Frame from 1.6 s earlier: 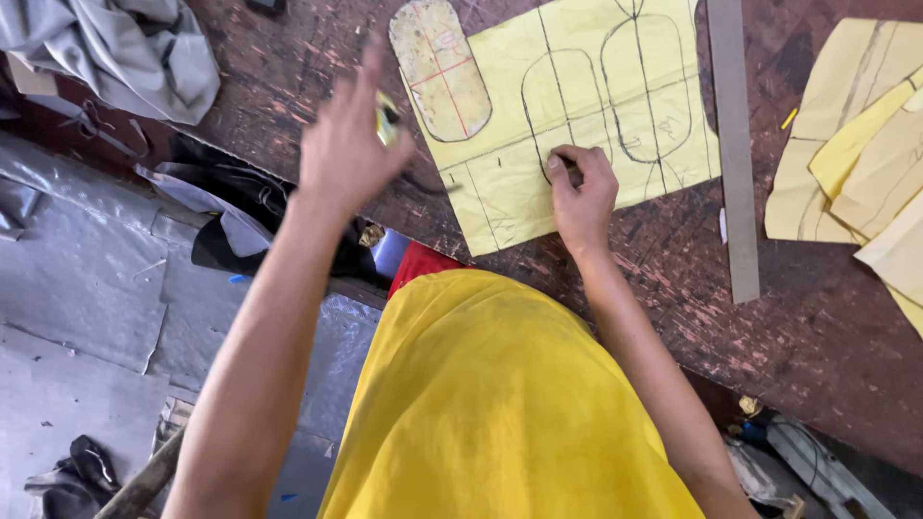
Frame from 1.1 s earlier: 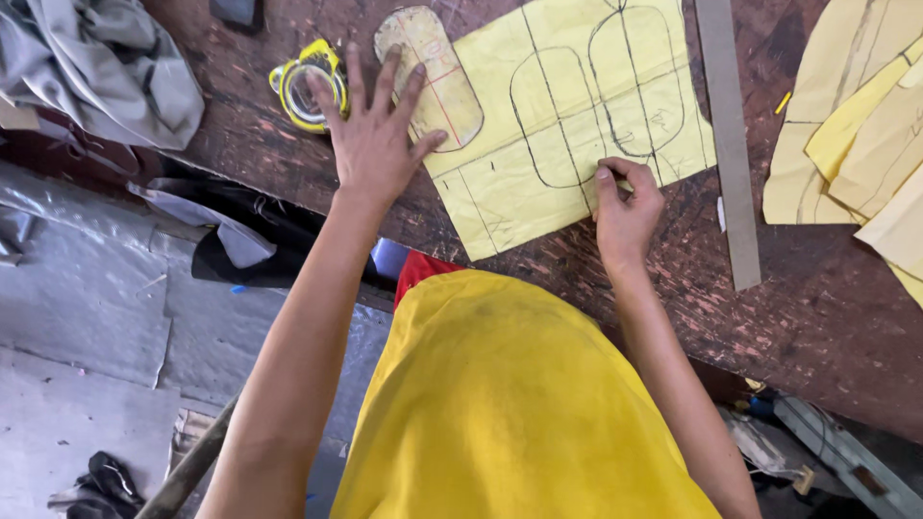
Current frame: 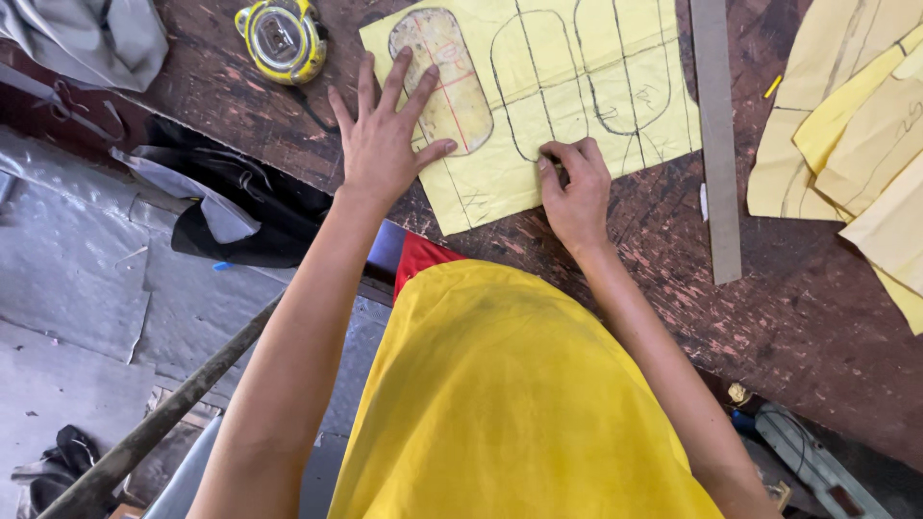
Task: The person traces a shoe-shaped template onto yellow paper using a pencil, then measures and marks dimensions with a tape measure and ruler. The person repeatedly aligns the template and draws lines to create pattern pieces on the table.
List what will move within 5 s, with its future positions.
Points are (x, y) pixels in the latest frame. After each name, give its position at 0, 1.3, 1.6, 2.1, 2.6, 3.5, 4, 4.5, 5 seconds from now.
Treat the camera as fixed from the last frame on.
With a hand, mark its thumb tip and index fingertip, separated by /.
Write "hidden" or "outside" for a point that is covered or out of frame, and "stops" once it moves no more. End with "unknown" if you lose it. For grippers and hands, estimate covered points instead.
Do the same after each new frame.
oval template with red cross lines: (441, 82) (441, 104) (439, 104) (440, 105) (443, 107) (443, 104) (448, 94) (455, 94) (458, 98)
left hand: (453, 153)/(436, 71) (454, 176)/(417, 78) (456, 176)/(416, 80) (442, 172)/(417, 84) (443, 173)/(421, 88) (442, 172)/(427, 81) (444, 162)/(429, 72) (453, 165)/(437, 72) (453, 169)/(426, 70)
right hand: (544, 161)/(545, 148) (481, 153)/(488, 126) (486, 151)/(489, 122) (489, 152)/(489, 124) (493, 155)/(492, 126) (491, 152)/(491, 123) (512, 129)/(516, 105) (499, 147)/(505, 117) (500, 151)/(505, 119)

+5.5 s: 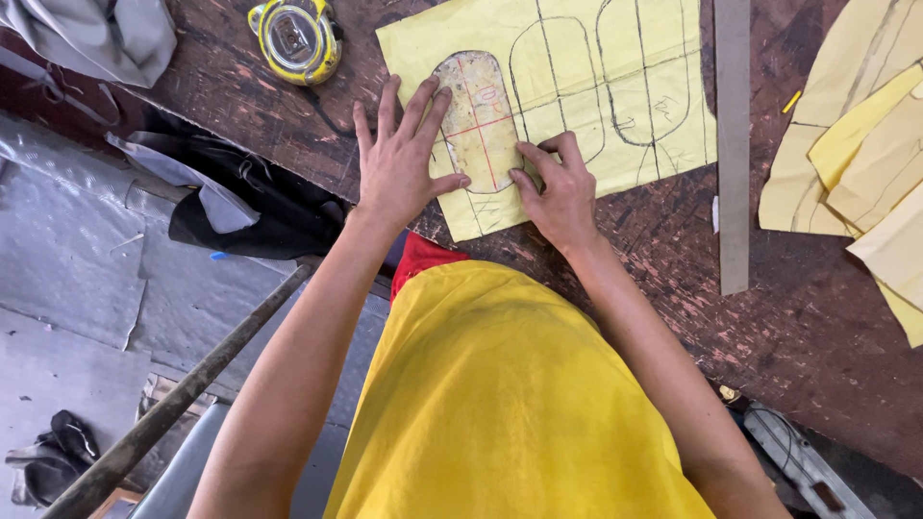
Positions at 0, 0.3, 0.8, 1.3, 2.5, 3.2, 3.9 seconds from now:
left hand: (465, 191)/(447, 93) (466, 190)/(457, 101) (464, 194)/(449, 98) (462, 191)/(449, 97) (464, 185)/(443, 92) (478, 181)/(462, 91) (480, 186)/(469, 92)
right hand: (513, 174)/(521, 144) (514, 174)/(521, 144) (512, 175)/(519, 146) (533, 158)/(527, 144) (499, 178)/(506, 146) (501, 176)/(508, 144) (512, 173)/(511, 148)

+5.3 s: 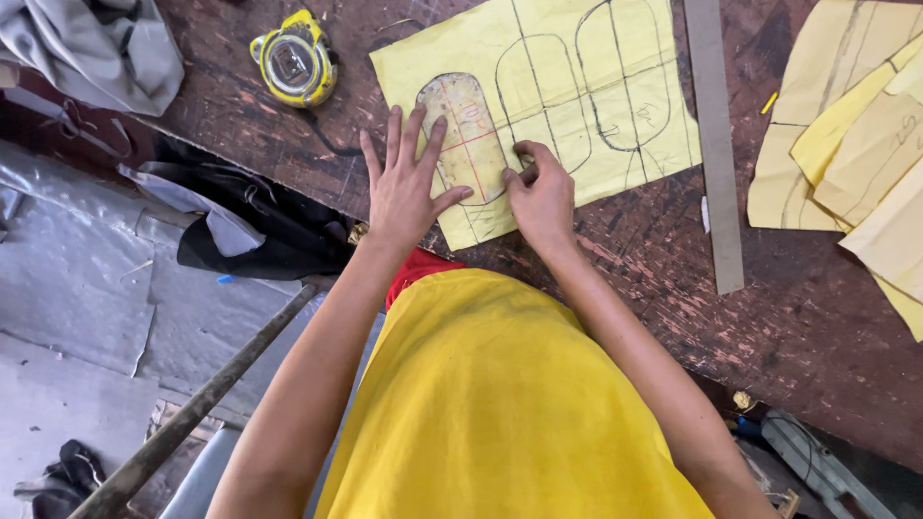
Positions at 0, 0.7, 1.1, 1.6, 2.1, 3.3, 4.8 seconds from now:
oval template with red cross lines: (463, 140) (655, 130) (661, 123) stops
yellow tape measure: (296, 65) (296, 65) (320, 85) (443, 230) (436, 181) (441, 173) (371, 103)
left hand: (473, 197)/(443, 121) (378, 115)/(315, 32) (354, 120)/(312, 42) (466, 245)/(469, 187) (447, 193)/(461, 150) (453, 186)/(458, 142) (391, 116)/(400, 67)
right hand: (509, 172)/(519, 150) (688, 161)/(690, 151) (616, 178)/(608, 177) (480, 218)/(477, 215) (514, 135)/(512, 135) (554, 156)/(551, 154) (510, 174)/(512, 165)

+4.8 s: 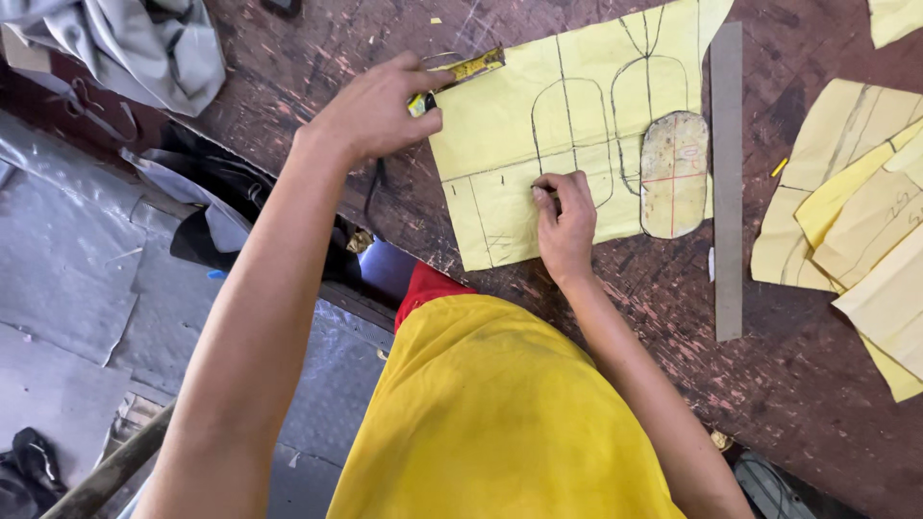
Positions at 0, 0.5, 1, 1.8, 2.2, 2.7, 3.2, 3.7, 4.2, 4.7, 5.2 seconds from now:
yellow tape measure: (420, 102) (391, 107) (331, 66) (346, 75) (430, 199) (400, 165) (404, 124) (408, 127) (413, 226) (436, 243) (431, 242)
left hand: (435, 118)/(447, 74) (408, 125)/(407, 39) (392, 104)/(375, 45) (383, 111)/(339, 17) (427, 224)/(453, 138) (423, 184)/(441, 140) (419, 146)/(434, 103) (433, 142)/(436, 102) (429, 238)/(444, 198) (446, 256)/(458, 218) (447, 257)/(458, 217)
right hand: (537, 189)/(541, 181) (615, 188)/(620, 183) (741, 252)/(760, 241) (638, 225)/(630, 220) (486, 196)/(478, 169) (531, 119)/(523, 116) (565, 111)/(563, 108) (519, 145)/(516, 133) (594, 171)/(597, 164) (568, 212)/(568, 202) (512, 226)/(511, 217)

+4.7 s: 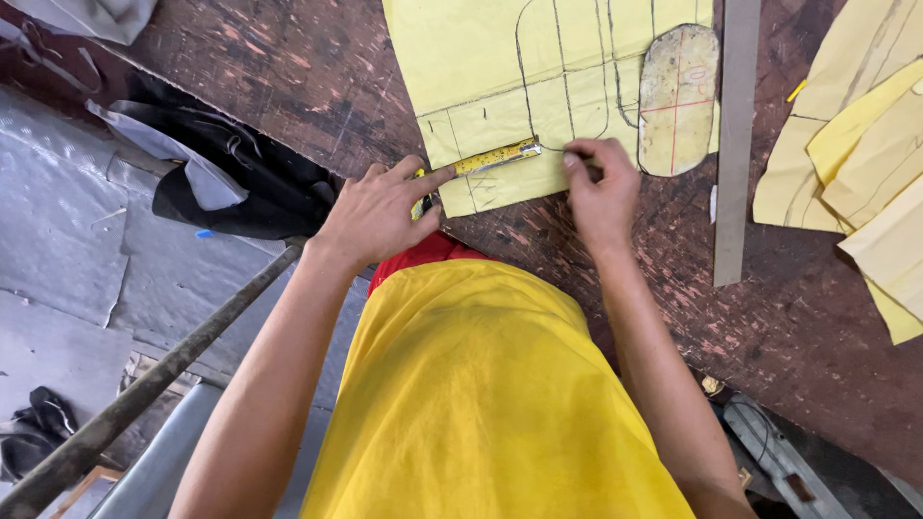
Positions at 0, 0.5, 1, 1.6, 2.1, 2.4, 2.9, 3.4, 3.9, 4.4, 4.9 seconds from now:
yellow tape measure: (424, 198) (419, 197) (417, 199) (371, 113) (310, 77) stops
long gray ruler: (736, 127) (736, 127) (736, 127) (730, 109) (727, 137) (549, 139) (470, 128) (472, 128) (471, 129) (472, 133) (464, 123)
left hand: (435, 211)/(447, 169) (436, 212)/(447, 169) (438, 212)/(446, 171) (399, 121)/(367, 34) (382, 103)/(359, 44) (440, 133)/(436, 76) (467, 116)/(452, 57) stops
right hand: (567, 159)/(567, 148) (505, 176)/(505, 166) (501, 180)/(499, 171) (724, 195)/(732, 180) (725, 214)/(738, 212) (585, 222)/(590, 211) (503, 225)/(515, 212) stops

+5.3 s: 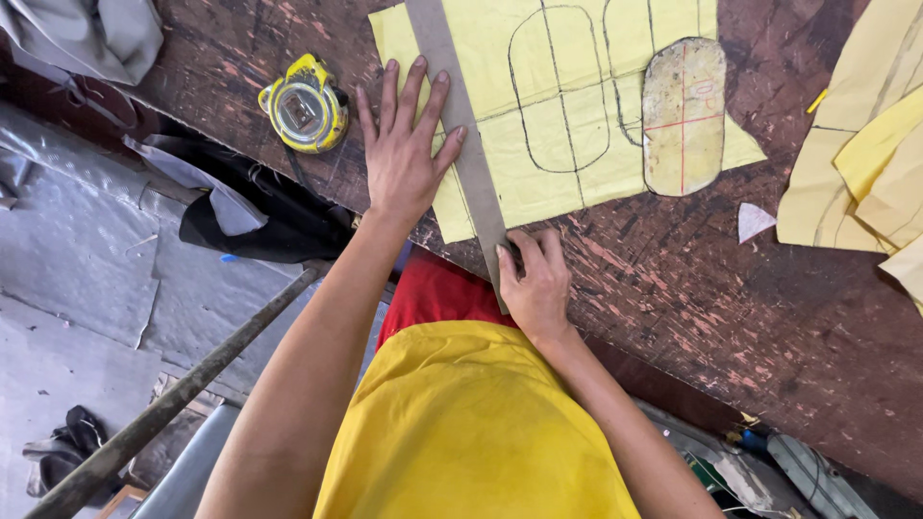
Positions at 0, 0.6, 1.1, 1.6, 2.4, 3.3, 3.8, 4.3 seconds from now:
long gray ruler: (464, 144) (462, 140) (466, 134) (475, 127) (457, 124) (463, 112) (462, 131) (556, 139)
left hand: (462, 131)/(444, 75) (462, 130)/(441, 73) (474, 183)/(440, 67) (482, 177)/(447, 62) (468, 176)/(434, 61) (474, 168)/(439, 50) (460, 160)/(415, 78) (420, 237)/(421, 200)
right hand: (501, 249)/(513, 232) (503, 247)/(512, 232) (497, 149)/(492, 136) (502, 136)/(498, 126) (465, 53)/(466, 56) (521, 229)/(520, 223) (497, 252)/(523, 235) (595, 255)/(605, 245)

